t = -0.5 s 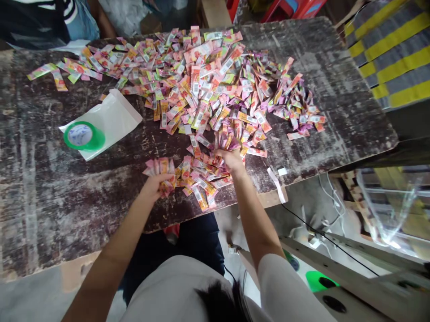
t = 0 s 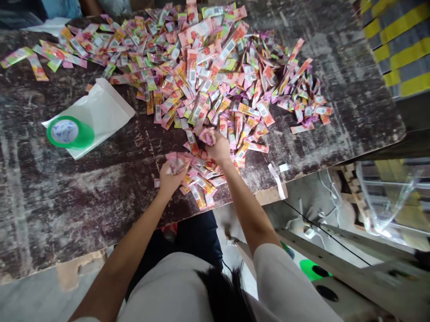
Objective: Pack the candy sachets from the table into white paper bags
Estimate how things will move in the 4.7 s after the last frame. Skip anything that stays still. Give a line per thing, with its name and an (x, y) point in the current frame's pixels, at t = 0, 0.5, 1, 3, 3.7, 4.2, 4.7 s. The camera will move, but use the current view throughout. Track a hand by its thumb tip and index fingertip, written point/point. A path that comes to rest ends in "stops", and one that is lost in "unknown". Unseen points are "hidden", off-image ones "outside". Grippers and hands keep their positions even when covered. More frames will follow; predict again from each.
green tape roll: (69, 133) (69, 133) (69, 133) (69, 133) (69, 133) (66, 134) (46, 156)
white paper bag: (96, 116) (96, 116) (96, 116) (96, 116) (96, 116) (96, 116) (102, 142)
bunch of candy sachets: (208, 137) (205, 169) (198, 161) (155, 228) (162, 227) (144, 145) (130, 122)
bunch of candy sachets: (177, 165) (159, 178) (152, 175) (138, 227) hidden hidden hidden
left hand: (186, 170)/(177, 168) (176, 183)/(168, 171) (170, 178)/(166, 165) (160, 238)/(158, 218) (169, 234)/(156, 194) (93, 146)/(73, 131) (67, 165)/(62, 159)
right hand: (204, 143)/(208, 137) (187, 183)/(190, 175) (188, 169)/(192, 162) (148, 262)/(148, 227) (152, 250)/(153, 232) (129, 149)/(136, 147) (123, 137)/(131, 136)

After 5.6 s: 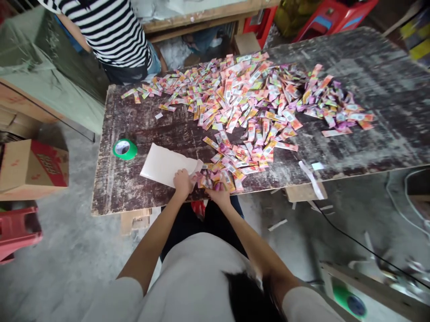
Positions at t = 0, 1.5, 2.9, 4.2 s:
white paper bag: (168, 167) (170, 157) (171, 156) (180, 152)
bunch of candy sachets: (210, 181) hidden (187, 179) (195, 175)
left hand: (192, 176)/(186, 173) (190, 177)/(192, 179) (182, 182)/(186, 179) (192, 183)/(190, 179)
right hand: (205, 188)/(210, 179) (195, 176)/(195, 178) (190, 183)/(193, 178) (194, 178)/(199, 173)

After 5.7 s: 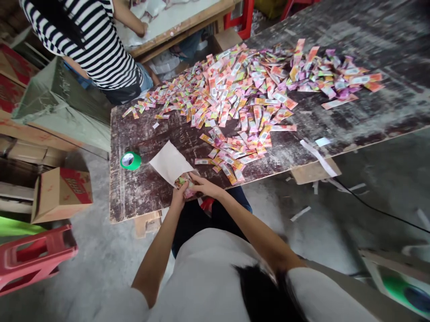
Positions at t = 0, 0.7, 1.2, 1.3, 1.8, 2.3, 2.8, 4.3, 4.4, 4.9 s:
white paper bag: (172, 165) (191, 189) (193, 204) (189, 200) (174, 185) (181, 193) (178, 187) (162, 152) (170, 160) (185, 176)
bunch of candy sachets: (187, 184) (196, 223) (197, 241) (191, 224) (175, 186) (181, 191) (176, 188) hidden hidden hidden
yellow-green candy sachet: hidden hidden hidden hidden (167, 169) (167, 169) (162, 143) hidden hidden hidden
left hand: (188, 181)/(187, 177) (183, 217)/(189, 220) (181, 238)/(184, 248) (173, 227)/(178, 236) (156, 187)/(156, 203) (163, 198)/(163, 212) (162, 192)/(165, 208) (149, 170)/(151, 168) (159, 179)/(164, 177) (193, 178)/(198, 169)
right hand: (188, 188)/(185, 175) (211, 210)/(213, 210) (214, 229)/(217, 230) (208, 218)/(214, 217) (186, 177)/(193, 174) (204, 161)/(202, 159) (184, 145)/(183, 145) (180, 146)/(180, 149) (190, 162)/(190, 163) (206, 189)/(209, 189)

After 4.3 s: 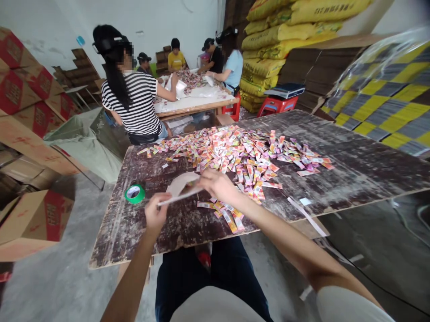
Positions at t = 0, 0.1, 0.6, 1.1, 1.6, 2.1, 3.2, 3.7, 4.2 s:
white paper bag: (183, 187) (184, 196) (190, 217) (191, 217) (186, 223) (184, 215) (187, 217) (193, 219) (181, 104)
left hand: (168, 201)/(169, 199) (171, 213)/(176, 212) (198, 219)/(203, 211) (204, 223)/(208, 214) (192, 236)/(200, 228) (181, 229)/(189, 234) (176, 225)/(172, 225) (184, 226)/(186, 228) (171, 218)/(166, 213)
right hand: (199, 185)/(197, 187) (202, 200)/(201, 202) (210, 234)/(212, 235) (289, 271)/(280, 273) (201, 245)/(198, 245) (203, 230)/(202, 229) (199, 219)/(202, 215) (201, 211)/(200, 213) (190, 111)/(192, 112)

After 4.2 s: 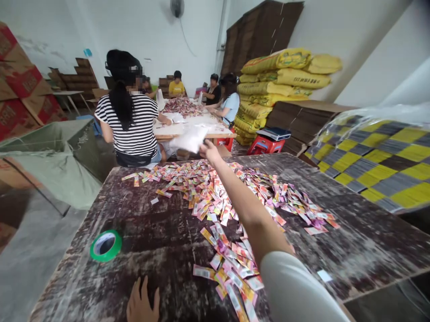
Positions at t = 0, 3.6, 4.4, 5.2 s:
white backing strip: (347, 317) (347, 317) outside hidden
small heap of candy sachets: (232, 264) (232, 264) (242, 235) (245, 233)
left hand: (154, 291)/(148, 278) (162, 283)/(151, 271) (251, 252)/(242, 229) (178, 288)/(175, 270)

